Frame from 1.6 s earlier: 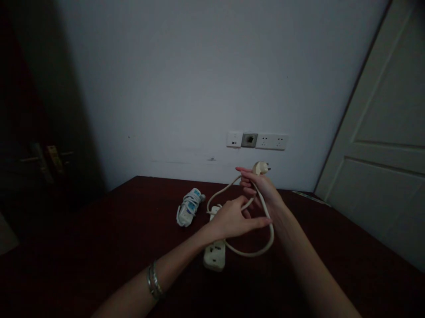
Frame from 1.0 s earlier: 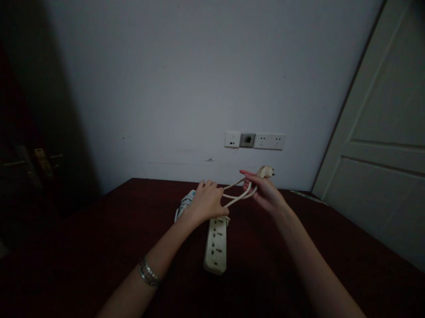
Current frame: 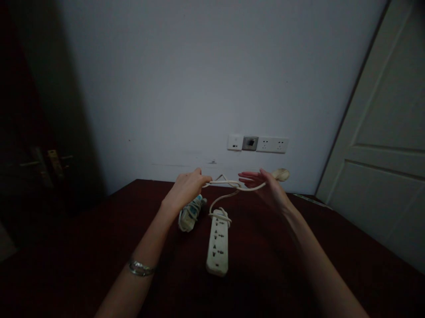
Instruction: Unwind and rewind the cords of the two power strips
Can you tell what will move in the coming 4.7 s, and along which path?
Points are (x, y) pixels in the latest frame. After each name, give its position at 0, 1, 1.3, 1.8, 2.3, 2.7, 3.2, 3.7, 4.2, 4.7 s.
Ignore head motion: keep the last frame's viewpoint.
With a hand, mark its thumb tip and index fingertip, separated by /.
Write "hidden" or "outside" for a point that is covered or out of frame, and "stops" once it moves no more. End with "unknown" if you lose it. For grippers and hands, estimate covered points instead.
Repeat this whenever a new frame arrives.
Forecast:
left hand: (201, 185)/(209, 185) (211, 172)/(214, 174) (210, 175)/(212, 175) (201, 171)/(207, 170) (218, 177)/(216, 165) (220, 178)/(227, 173) (235, 199)/(233, 200) (224, 182)/(226, 189) (225, 181)/(228, 182) (219, 176)/(223, 179)
right hand: (258, 168)/(244, 176) (240, 178)/(235, 175) (239, 180)/(234, 178) (222, 192)/(215, 197) (223, 191)/(224, 202) (223, 211)/(221, 206) (226, 201)/(222, 198) (226, 203)/(223, 204) (231, 179)/(229, 179) (226, 183)/(228, 193)

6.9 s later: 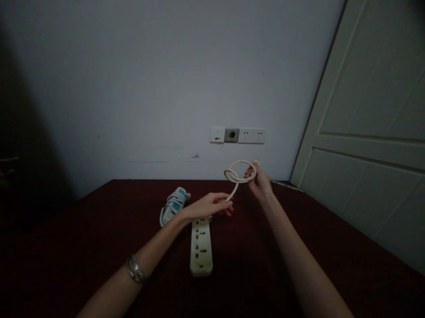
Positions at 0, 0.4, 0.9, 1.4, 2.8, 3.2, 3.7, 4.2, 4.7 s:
left hand: (233, 205)/(236, 206) (228, 189)/(233, 196) (248, 232)/(241, 236) (250, 254)/(241, 258) (234, 198)/(238, 202) (238, 206)/(244, 213) (228, 194)/(244, 202) (244, 212)/(254, 227) (255, 230)/(256, 247)
right hand: (252, 160)/(253, 169) (238, 160)/(238, 169) (253, 172)/(255, 177) (269, 173)/(273, 181) (226, 161)/(224, 169) (229, 165)/(229, 171) (245, 168)/(244, 171) (251, 171)/(251, 170) (247, 180)/(250, 177)

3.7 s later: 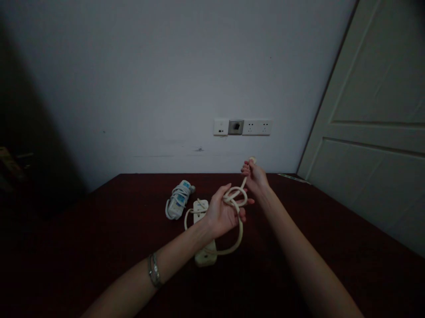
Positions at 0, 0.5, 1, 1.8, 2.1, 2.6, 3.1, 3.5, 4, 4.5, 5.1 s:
left hand: (230, 185)/(247, 193) (247, 203)/(257, 218) (258, 221)/(258, 237) (269, 247)/(270, 265) (265, 220)/(264, 209) (254, 208)/(264, 204) (256, 202)/(259, 209) (255, 209)/(258, 213) (254, 206)/(264, 222) (247, 196)/(249, 196) (230, 180)/(231, 183)
right hand: (248, 160)/(247, 162) (255, 163)/(255, 162) (250, 172)/(254, 169) (264, 170)/(265, 169) (262, 156)/(258, 154) (258, 145)/(248, 145) (260, 148)/(253, 148) (255, 158)/(251, 156) (260, 156)/(257, 152) (245, 159)/(243, 156) (234, 163)/(236, 158)

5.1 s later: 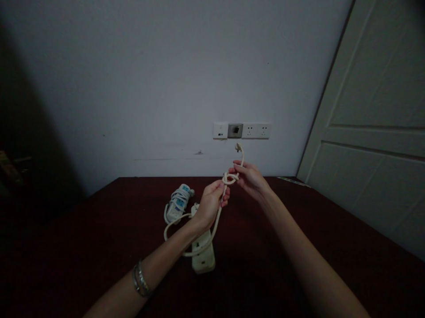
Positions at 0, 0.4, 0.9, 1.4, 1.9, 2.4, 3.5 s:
left hand: (229, 184)/(231, 187) (231, 183)/(230, 191) (233, 184)/(226, 200) (244, 203)/(242, 217) (247, 212)/(244, 223) (234, 189)/(239, 191) (238, 194)/(240, 206)
right hand: (233, 167)/(235, 162) (231, 165)/(233, 160) (235, 159)/(230, 162) (233, 172)/(235, 169) (233, 178)/(235, 174) (230, 162)/(229, 162) (232, 171)/(233, 167)

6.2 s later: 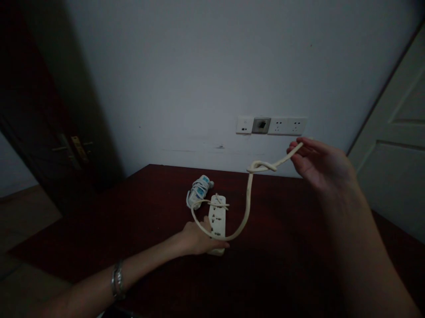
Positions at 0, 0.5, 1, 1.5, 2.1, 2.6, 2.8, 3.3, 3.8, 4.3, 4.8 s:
cream-white power strip with cord: (217, 223) (216, 224) (221, 222) (233, 170) (248, 224) (225, 181) (219, 167) (209, 144) (240, 194) (236, 179) (222, 176)
left hand: (225, 244)/(212, 229) (225, 244)/(214, 234) (219, 238)/(216, 227) (207, 203)/(218, 176) (219, 236)/(233, 217) (207, 194)/(214, 176) (205, 179)/(207, 161) (188, 156)/(203, 158) (206, 193)/(222, 190) (209, 190)/(219, 181) unknown
right hand: (300, 142)/(302, 142) (293, 145)/(292, 144) (303, 150)/(297, 144) (279, 173)/(277, 169) (294, 159)/(297, 156) unknown

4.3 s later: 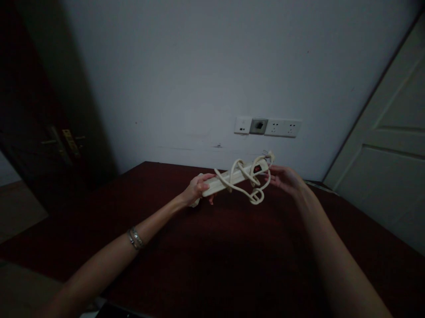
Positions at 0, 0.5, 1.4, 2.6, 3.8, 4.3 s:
cream-white power strip with cord: (234, 178) (223, 174) (225, 165) (222, 169) (224, 170) (227, 173)
right hand: (269, 169)/(266, 165) (290, 154)/(274, 160) (256, 178)/(257, 190) (243, 172)/(246, 176) (242, 175)/(240, 170) (235, 175)/(242, 175)

